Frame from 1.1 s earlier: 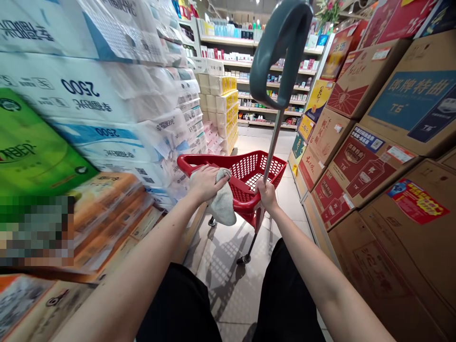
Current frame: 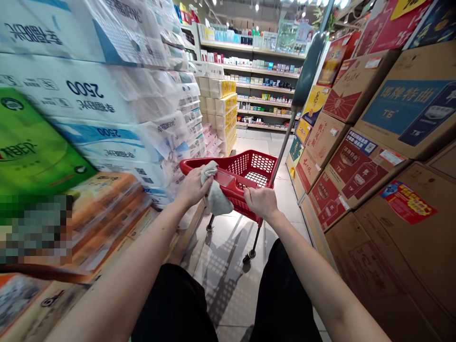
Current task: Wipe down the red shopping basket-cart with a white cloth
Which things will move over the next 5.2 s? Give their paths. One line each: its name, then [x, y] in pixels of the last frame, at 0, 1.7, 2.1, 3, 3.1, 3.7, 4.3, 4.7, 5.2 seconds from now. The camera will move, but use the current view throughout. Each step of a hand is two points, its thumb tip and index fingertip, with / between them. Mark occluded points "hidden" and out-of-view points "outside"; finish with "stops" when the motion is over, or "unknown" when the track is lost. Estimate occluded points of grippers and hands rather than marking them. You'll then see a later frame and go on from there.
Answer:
white cloth: [215, 191] [217, 190] [217, 191] [211, 194] [211, 196] [219, 198] [218, 198] [206, 199] [220, 201]
left hand: [213, 178]/[215, 169] [216, 174]/[214, 176] [220, 170]/[212, 178] [213, 192]/[211, 178] [216, 191]/[212, 179] [222, 176]/[209, 189] [222, 197]/[220, 187] [208, 198]/[210, 184] [219, 184]/[214, 191]
right hand: [245, 190]/[250, 198] [259, 187]/[262, 197] [262, 185]/[265, 197] [266, 182]/[269, 193] [267, 181]/[270, 192] [265, 179]/[267, 188] [255, 176]/[258, 185] [259, 176]/[261, 183] [264, 175]/[265, 182]

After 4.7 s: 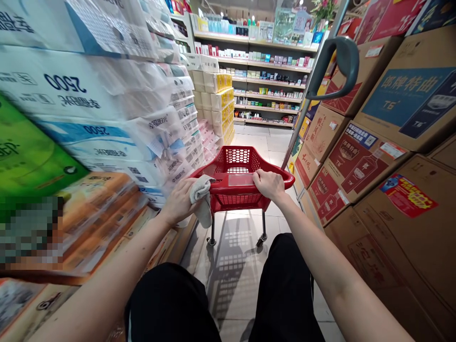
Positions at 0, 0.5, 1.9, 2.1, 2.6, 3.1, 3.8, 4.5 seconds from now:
red shopping basket-cart: [236, 180] [239, 180] [231, 181] [228, 180] [229, 179] [241, 175] stops
white cloth: [202, 198] [216, 199] [204, 202] [202, 200] [202, 202] [237, 206] [240, 201] [238, 207]
left hand: [204, 196]/[206, 182] [215, 182]/[210, 189] [87, 226]/[77, 221] [64, 241]/[67, 230] [193, 207]/[186, 184] [236, 183]/[228, 190] [243, 198]/[246, 187] [239, 187]/[238, 193]
right hand: [256, 172]/[258, 179] [261, 171]/[263, 178] [208, 191]/[216, 187] [207, 191]/[215, 186] [211, 193]/[216, 187] [242, 169]/[247, 176] [253, 164]/[260, 176] [259, 165]/[265, 173]

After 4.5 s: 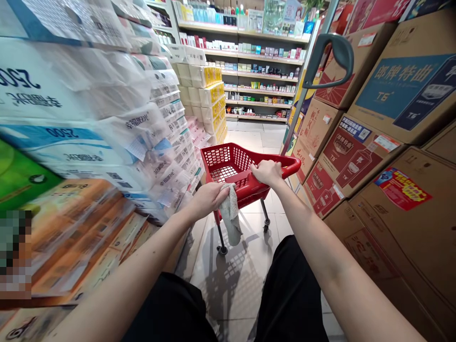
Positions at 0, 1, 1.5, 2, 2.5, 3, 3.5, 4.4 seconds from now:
red shopping basket-cart: [235, 177] [239, 179] [240, 180] [237, 181] [237, 180] [234, 181] [233, 184] [231, 186]
white cloth: [230, 212] [221, 206] [226, 215] [240, 221] [247, 218] [248, 219] [255, 219] [238, 224]
left hand: [230, 190]/[229, 196] [229, 186]/[229, 197] [235, 198]/[235, 200] [253, 190]/[246, 202] [260, 185]/[256, 197] [262, 197]/[256, 199] [261, 197]/[262, 201] [257, 194]/[261, 177]
right hand: [252, 164]/[258, 172] [259, 166]/[264, 174] [263, 165]/[267, 172] [268, 160]/[270, 169] [266, 158]/[270, 169] [270, 163]/[273, 168] [272, 163]/[274, 171] [274, 163]/[275, 171]

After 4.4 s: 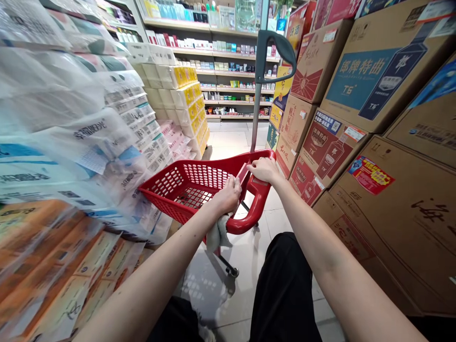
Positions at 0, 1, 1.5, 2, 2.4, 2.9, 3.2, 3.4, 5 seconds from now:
red shopping basket-cart: [207, 192] [208, 186] [207, 181] [206, 180] [205, 184] [207, 190] [210, 195] stops
white cloth: [218, 231] [226, 202] [228, 196] [230, 191] [231, 195] [238, 202] [243, 208] [246, 206] [244, 192]
left hand: [236, 197]/[239, 179] [243, 178]/[240, 167] unknown
right hand: [249, 164]/[253, 171] [244, 157]/[250, 167] [241, 159]/[247, 167] [243, 159]/[247, 167] [245, 163]/[247, 167] [252, 164]/[253, 169] [258, 165]/[259, 171] [258, 167]/[259, 172] [254, 164]/[253, 167]

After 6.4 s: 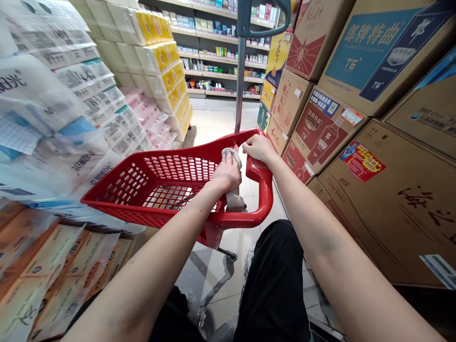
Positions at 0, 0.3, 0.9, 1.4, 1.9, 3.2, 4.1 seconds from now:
white cloth: [234, 188] [230, 176] [233, 183] [230, 168] [230, 166] stops
left hand: [239, 171]/[233, 156] [237, 183]/[236, 171] [237, 172]/[235, 160] [240, 165]/[234, 151] [238, 159]/[233, 146] [239, 165]/[239, 148] [240, 157]/[237, 146]

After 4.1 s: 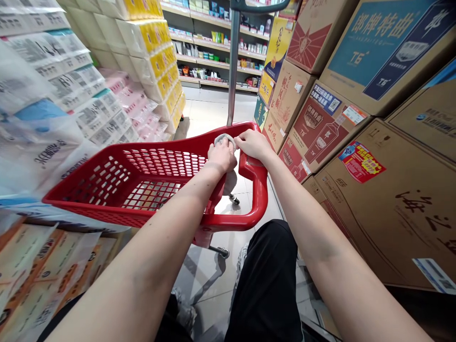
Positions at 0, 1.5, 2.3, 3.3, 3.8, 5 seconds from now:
red shopping basket-cart: [165, 185] [168, 191] [167, 192] [171, 193] [172, 192] [184, 190]
white cloth: [227, 161] [227, 177] [224, 174] [226, 194] [228, 182] [228, 196]
left hand: [235, 154]/[233, 142] [229, 173]/[224, 166] [220, 159]/[213, 154] [222, 190]/[223, 186] [234, 177]/[226, 172] [237, 204]/[229, 191]
right hand: [237, 138]/[239, 149] [239, 140]/[239, 151] [239, 141]/[238, 152] [241, 143]/[239, 151] [242, 143]/[242, 152] [250, 143]/[248, 152]

